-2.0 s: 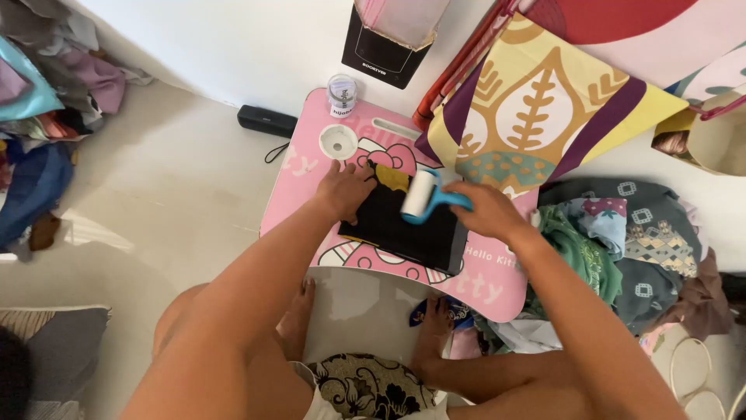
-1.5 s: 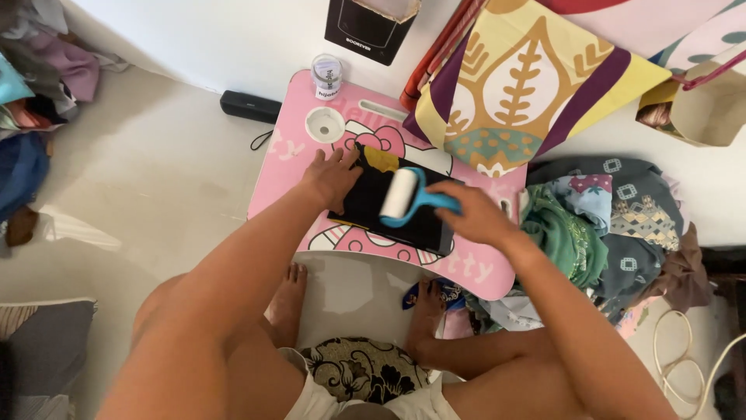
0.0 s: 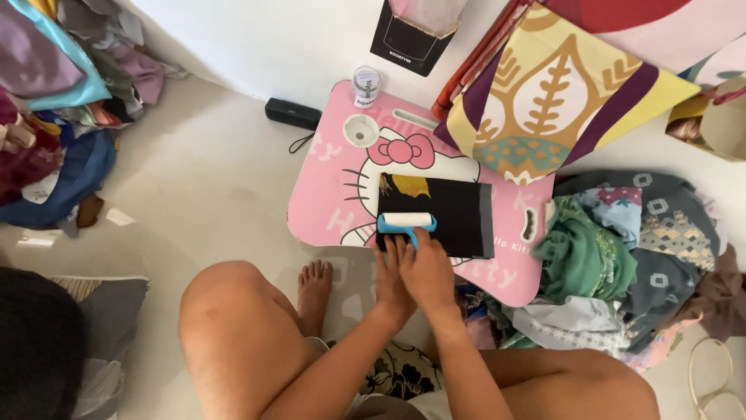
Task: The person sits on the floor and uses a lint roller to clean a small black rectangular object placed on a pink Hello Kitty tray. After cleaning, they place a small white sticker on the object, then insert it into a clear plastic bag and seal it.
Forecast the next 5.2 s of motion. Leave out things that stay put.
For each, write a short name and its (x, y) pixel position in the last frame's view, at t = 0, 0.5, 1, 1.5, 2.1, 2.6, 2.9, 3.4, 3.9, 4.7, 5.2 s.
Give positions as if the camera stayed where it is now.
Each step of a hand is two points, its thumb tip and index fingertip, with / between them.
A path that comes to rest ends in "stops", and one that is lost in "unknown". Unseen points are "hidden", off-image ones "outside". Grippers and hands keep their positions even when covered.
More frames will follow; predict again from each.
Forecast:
blue-handled lint roller: (408, 226) (408, 198) (418, 163) (416, 186) (469, 192) (477, 221) (471, 208) (409, 225) (477, 226) (502, 235) (420, 175)
left hand: (415, 276)/(408, 244) (409, 274)/(408, 242) (414, 258)/(404, 229) (381, 216)/(380, 193) (376, 221)/(381, 183) (378, 228)/(385, 181) (377, 236)/(391, 185) (369, 230)/(381, 177) (375, 234)/(394, 176) (381, 242)/(395, 185) (376, 197)/(385, 180)
right hand: (410, 249)/(414, 232) (413, 218)/(415, 204) (438, 185)/(435, 164) (440, 196)/(429, 178) (499, 204)/(491, 189) (512, 234)/(500, 218) (506, 223)/(497, 205) (437, 238)/(423, 223) (510, 238)/(497, 223) (536, 248)/(522, 232) (445, 184)/(433, 167)

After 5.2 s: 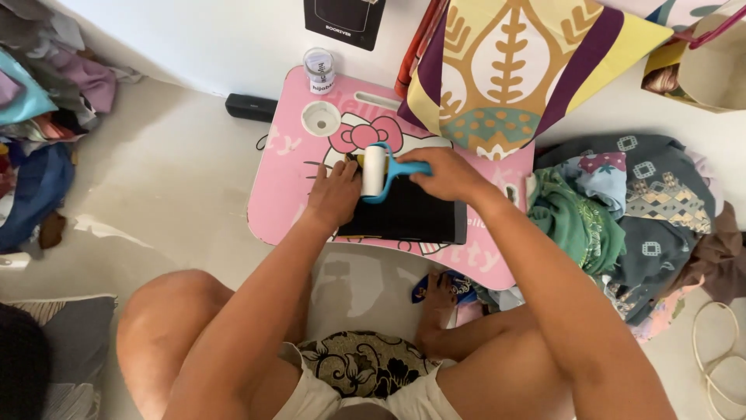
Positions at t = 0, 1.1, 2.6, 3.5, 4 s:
blue-handled lint roller: (385, 170) (444, 227) (383, 213) (366, 222) (370, 230)
left hand: (345, 197)/(353, 178) (381, 269)/(395, 235) (342, 282)/(356, 259) (334, 300)/(344, 277) (331, 270)/(341, 254)
right hand: (411, 178)/(398, 161) (454, 251)/(453, 229) (383, 239)/(390, 224) (378, 248)/(378, 227) (397, 241)/(389, 227)

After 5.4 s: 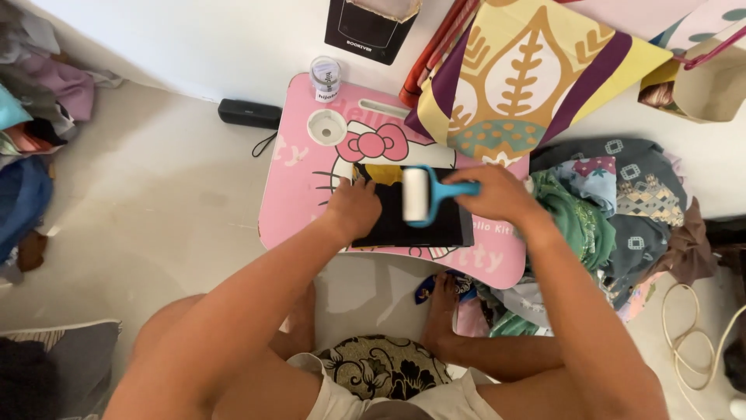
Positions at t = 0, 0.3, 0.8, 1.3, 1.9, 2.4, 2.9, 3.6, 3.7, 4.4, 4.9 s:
blue-handled lint roller: (428, 194) (396, 178) (473, 178) (420, 179) (489, 185) outside (696, 108) (727, 115) stops
folded black cloth with yellow leaf print: (411, 209) (409, 204) (414, 205) (411, 207) (408, 209) (389, 205) (382, 213) (395, 208) (397, 211) (405, 225) (414, 234)
left hand: (356, 210)/(365, 202) (344, 216)/(355, 199) (350, 215)/(356, 203) (348, 214)/(352, 210) (358, 174)/(352, 167) (340, 173)/(333, 161) (330, 169)/(323, 168) (333, 226)/(325, 216) (338, 239)/(328, 227) (339, 269)/(367, 236) (374, 244)/(396, 237)
right hand: (459, 199)/(448, 185) (429, 179)/(416, 168) (504, 182)/(494, 170) (449, 185)/(438, 172) (518, 197)/(507, 181) (745, 151)/outside (669, 148)/(698, 132) (491, 215)/(509, 180) (449, 263)/(447, 218) (427, 263)/(408, 246) (441, 275)/(422, 249)

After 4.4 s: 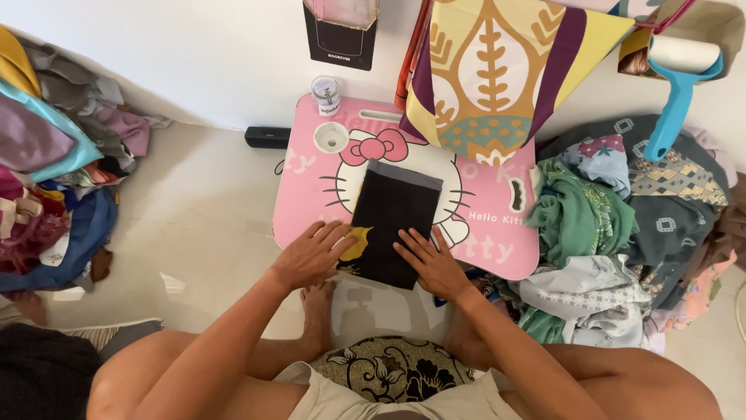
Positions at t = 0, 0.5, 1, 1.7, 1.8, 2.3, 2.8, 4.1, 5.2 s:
folded black cloth with yellow leaf print: (390, 224) (399, 232) (407, 212) (411, 211) (411, 212) (408, 207) (407, 210) (407, 211) (411, 204)
left hand: (331, 269)/(352, 236) (362, 244)/(380, 235) (378, 234)/(380, 212) (381, 206)/(370, 211) (381, 206)/(370, 210) (379, 200)/(368, 205) (378, 199)/(366, 201) (381, 199)/(366, 193) (410, 205)/(401, 169)
right hand: (416, 260)/(393, 243) (430, 272)/(406, 245) (438, 233)/(426, 227) (442, 210)/(442, 229) (442, 210)/(444, 226) (440, 210)/(442, 216) (433, 214)/(444, 215) (400, 217)/(424, 195) (502, 213)/(518, 189)

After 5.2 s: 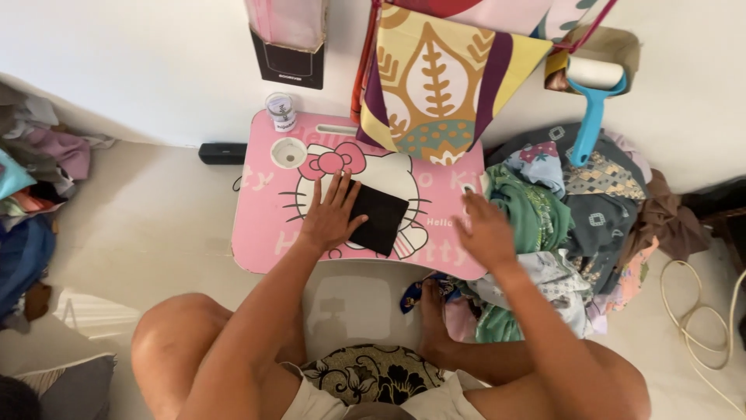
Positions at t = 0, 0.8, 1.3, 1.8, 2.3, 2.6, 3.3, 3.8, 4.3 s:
blue-handled lint roller: (594, 91) (592, 99) (377, 216) (331, 213) (350, 207) (344, 203) (327, 215) (337, 200) (368, 208)
folded black cloth with yellow leaf print: (368, 216) (350, 228) (347, 225) (352, 226) stops
left hand: (368, 217)/(357, 183) (388, 291)/(391, 245) (398, 290)/(398, 242) (398, 298)/(398, 250) (395, 298)/(403, 251) (394, 297)/(402, 250) (398, 301)/(403, 253) (405, 297)/(403, 246) (334, 238)/(332, 213)
right hand: (452, 219)/(464, 196) (580, 143)/(607, 116) (406, 230)/(387, 214) (351, 224)/(339, 211) (370, 215)/(358, 203) (365, 210)/(353, 197) (351, 224)/(337, 210) (358, 208)/(346, 196) (393, 221)/(379, 203)

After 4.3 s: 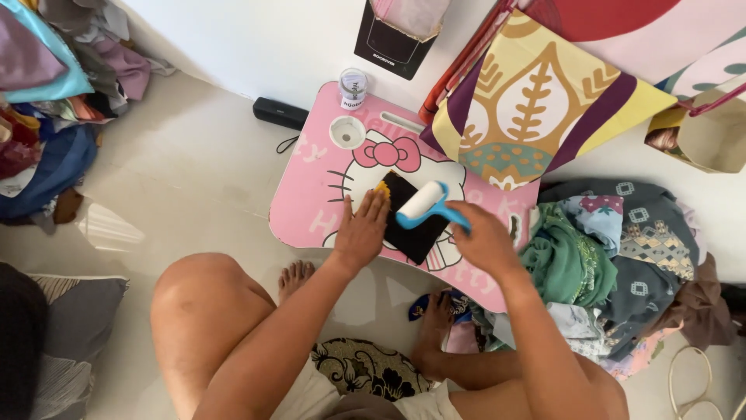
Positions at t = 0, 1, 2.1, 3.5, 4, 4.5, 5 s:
blue-handled lint roller: (429, 207) (458, 225) (401, 182) (428, 220) (476, 215) (464, 224) (427, 213)
folded black cloth with yellow leaf print: (407, 217) (405, 216) (422, 217) (410, 213) stops
left hand: (382, 225)/(387, 199) (380, 227)/(382, 198) (412, 261)/(410, 246) (386, 238)/(390, 218) (386, 245)/(389, 221) (389, 249)/(388, 218) (441, 272)/(447, 243)
right hand: (456, 229)/(446, 206) (487, 237)/(474, 223) (410, 206)/(411, 188) (456, 238)/(448, 220) (509, 241)/(501, 218) (493, 241)/(483, 226) (452, 234)/(440, 212)

